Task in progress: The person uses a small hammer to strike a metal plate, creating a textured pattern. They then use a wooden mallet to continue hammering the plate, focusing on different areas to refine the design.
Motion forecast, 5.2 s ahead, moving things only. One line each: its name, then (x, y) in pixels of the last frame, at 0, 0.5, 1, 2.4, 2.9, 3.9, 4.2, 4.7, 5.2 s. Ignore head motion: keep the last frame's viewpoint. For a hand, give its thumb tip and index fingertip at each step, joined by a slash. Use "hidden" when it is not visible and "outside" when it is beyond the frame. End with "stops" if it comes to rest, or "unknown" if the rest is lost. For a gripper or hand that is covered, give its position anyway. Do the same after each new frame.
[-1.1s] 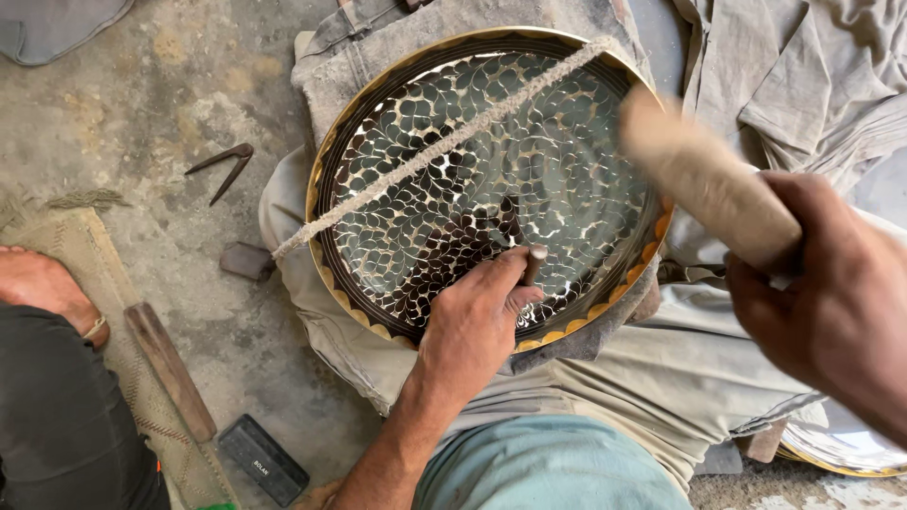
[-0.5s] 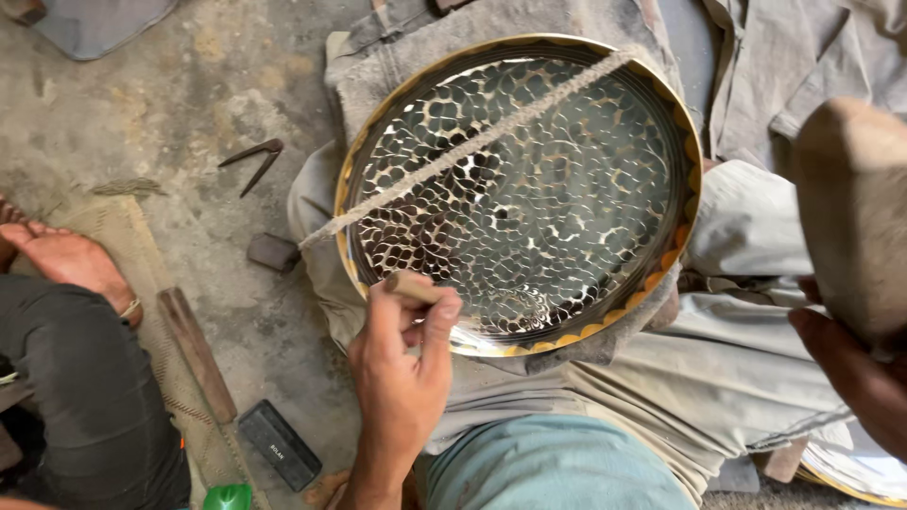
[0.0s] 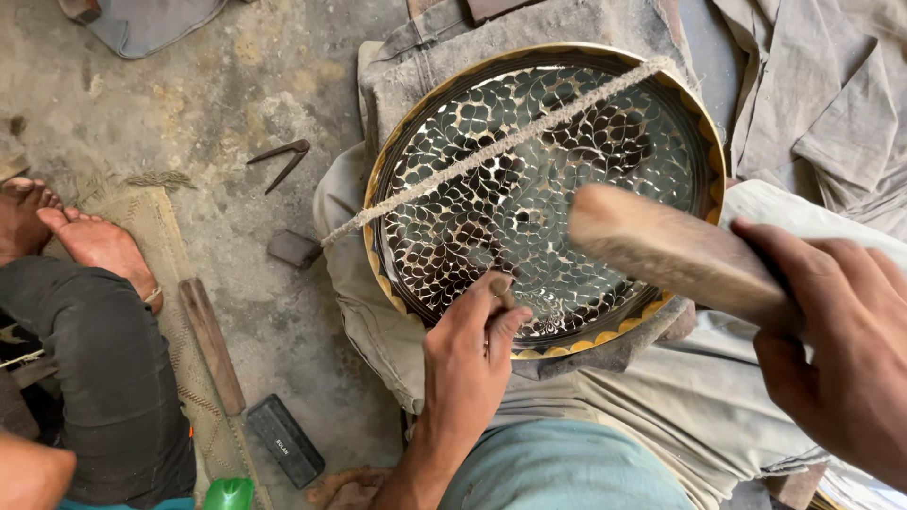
wooden mallet stick: (709, 266) (657, 217) (584, 221) (605, 295) (667, 246) (588, 203) (606, 242) (599, 236) (618, 254)
small metal chisel: (503, 293) (484, 290) (480, 300) hidden (500, 300) (498, 298) (500, 302) (500, 300) (506, 307)
left hand: (524, 311)/(506, 281) (516, 307)/(489, 304) (511, 309)/(487, 314) (508, 338)/(486, 322) (529, 311)/(505, 297) (528, 308)/(504, 309) (527, 308)/(504, 308) (527, 309)/(503, 310) (525, 311)/(503, 293)
right hand: (774, 326)/(754, 225) (750, 251)/(700, 166) (648, 251)/(585, 180) (611, 311)/(567, 221) (756, 267)/(705, 187) (659, 247)/(596, 172) (666, 234)/(601, 163) (675, 244)/(611, 187) (671, 251)/(638, 210)

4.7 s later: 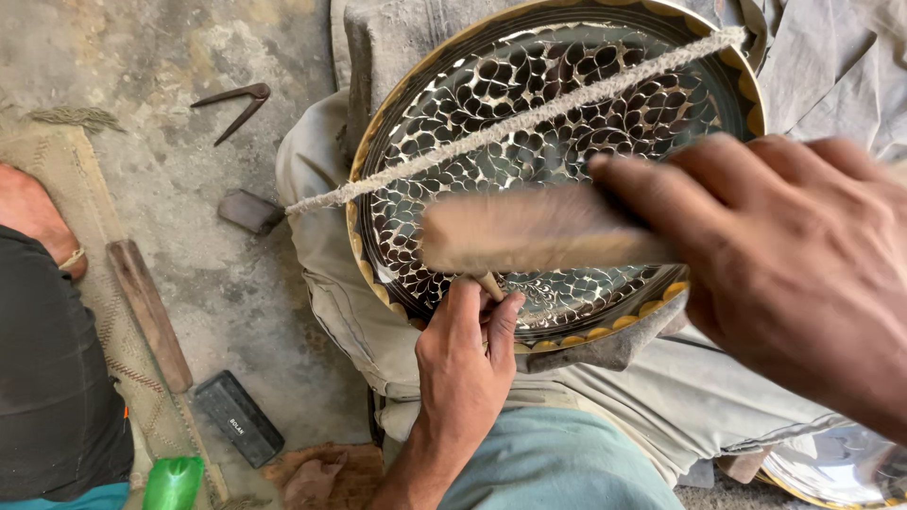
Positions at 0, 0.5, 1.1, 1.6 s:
wooden mallet stick: (609, 224) (625, 244) (651, 244) (662, 251)
left hand: (520, 297)/(494, 297) (518, 299)/(495, 278) (513, 300)/(492, 282) (509, 297)/(485, 289)
right hand: (690, 238)/(630, 171) (685, 247)/(652, 199) (690, 258)/(648, 184) (746, 266)/(708, 179)

